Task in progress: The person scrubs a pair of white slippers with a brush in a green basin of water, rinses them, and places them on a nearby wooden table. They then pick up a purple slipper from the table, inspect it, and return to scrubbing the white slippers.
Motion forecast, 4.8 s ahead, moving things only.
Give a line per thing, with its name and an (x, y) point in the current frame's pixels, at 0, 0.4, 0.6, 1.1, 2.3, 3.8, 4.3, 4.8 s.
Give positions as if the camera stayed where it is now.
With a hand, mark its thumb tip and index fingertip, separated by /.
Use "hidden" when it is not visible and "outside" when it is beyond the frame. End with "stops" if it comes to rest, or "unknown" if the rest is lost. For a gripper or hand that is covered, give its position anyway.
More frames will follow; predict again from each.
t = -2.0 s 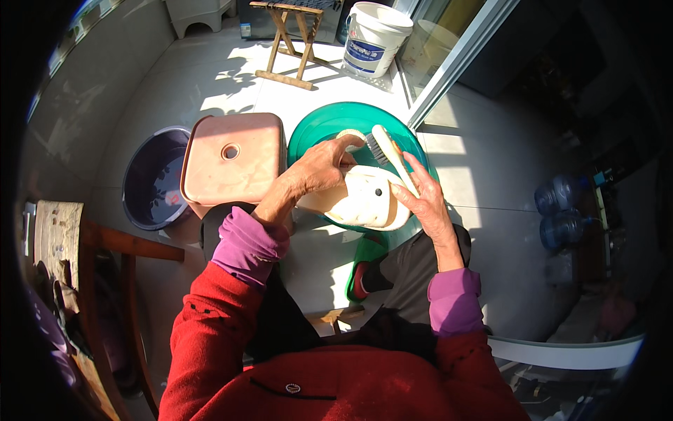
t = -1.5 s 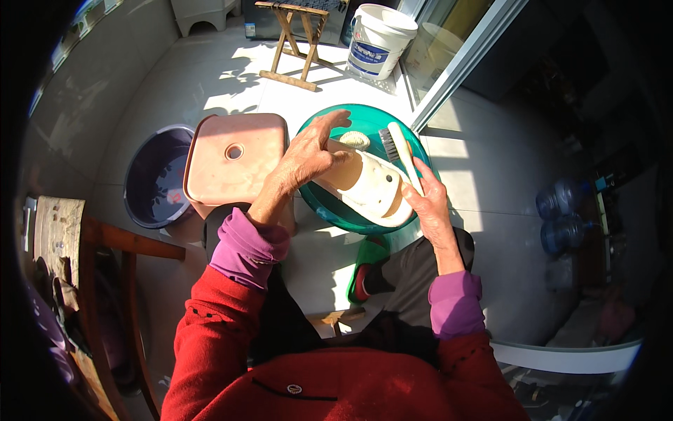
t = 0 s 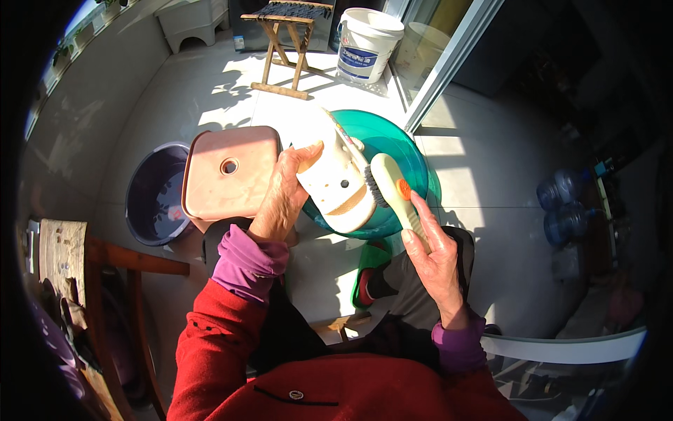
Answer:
white clog slipper: (334, 174) (342, 184) (344, 188) (341, 197) (342, 197) (338, 213) (344, 209) (339, 195)
pale scrub brush with orange button: (397, 193) (391, 171) (389, 157) (379, 133) (386, 149) (362, 158) (387, 145) (385, 182)
left hand: (313, 146)/(322, 142) (338, 156)/(344, 147) (343, 163)/(351, 151) (351, 174)/(349, 155) (348, 182)/(343, 164) (355, 196)/(355, 182) (366, 191)/(356, 178) (350, 168)/(337, 157)
right hand: (406, 234)/(415, 196) (398, 207)/(408, 168) (396, 192)/(405, 153) (390, 165)/(388, 125) (396, 177)/(398, 145) (378, 190)/(374, 153) (397, 175)/(398, 148) (391, 213)/(397, 181)

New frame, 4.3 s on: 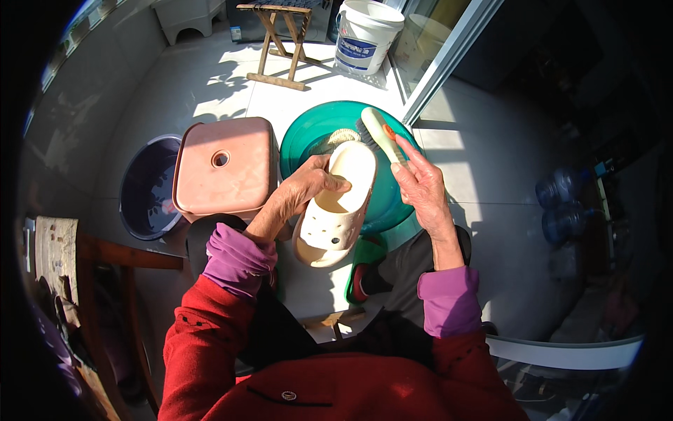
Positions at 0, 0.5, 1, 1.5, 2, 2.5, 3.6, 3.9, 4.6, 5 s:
white clog slipper: (336, 204) (332, 189) (329, 199) (330, 209) (324, 210) (329, 184) (299, 149) (296, 145) (310, 135) (321, 139)
pale scrub brush with orange button: (383, 138) (380, 176) (376, 131) (369, 131) (367, 138) (382, 135) (367, 125) (379, 151) (380, 144) (361, 129)
left hand: (359, 186)/(350, 172) (343, 162)/(331, 150) (344, 182)/(347, 163) (351, 194)/(355, 174) (345, 199)/(349, 181) (321, 134)/(318, 131) (316, 154)/(310, 147) (315, 148)/(310, 144) (329, 152)/(326, 139) (336, 158)/(337, 138)
right hand: (393, 169)/(394, 142) (385, 210)/(393, 175) (381, 161)/(389, 128) (364, 160)/(378, 127) (364, 166)/(374, 140) (370, 156)/(390, 130) (364, 148)/(386, 129) (377, 187)/(396, 157) (388, 180)/(397, 140) (379, 167)/(377, 126)

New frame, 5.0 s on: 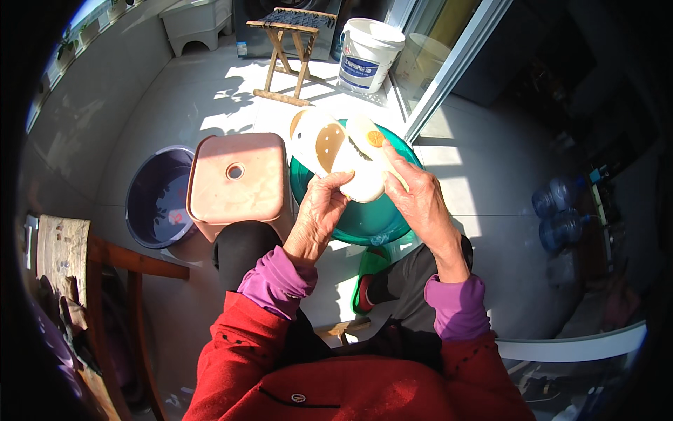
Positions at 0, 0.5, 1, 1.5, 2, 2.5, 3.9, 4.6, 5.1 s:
white clog slipper: (335, 155) (350, 165) (348, 165) (355, 169) (346, 172) (351, 172) (337, 161) (356, 169) (362, 174)
pale scrub brush with orange button: (374, 146) (382, 147) (386, 157) (388, 154) (359, 157) (372, 150) (394, 176) (391, 124) (407, 150)
left hand: (350, 173)/(350, 154) (359, 181)/(365, 168) (358, 181)/(361, 165) (362, 185)/(368, 172) (361, 185)/(368, 176) (364, 186)/(369, 174) (349, 180)/(348, 158) (356, 194)/(362, 171) (361, 205)/(368, 176)
right hand: (391, 181)/(389, 143) (394, 184)/(397, 142) (398, 185)/(401, 153) (396, 182)/(401, 151) (375, 189)/(375, 149) (379, 179)/(382, 145) (407, 203)/(408, 178) (399, 153)/(401, 123) (412, 194)/(421, 156)

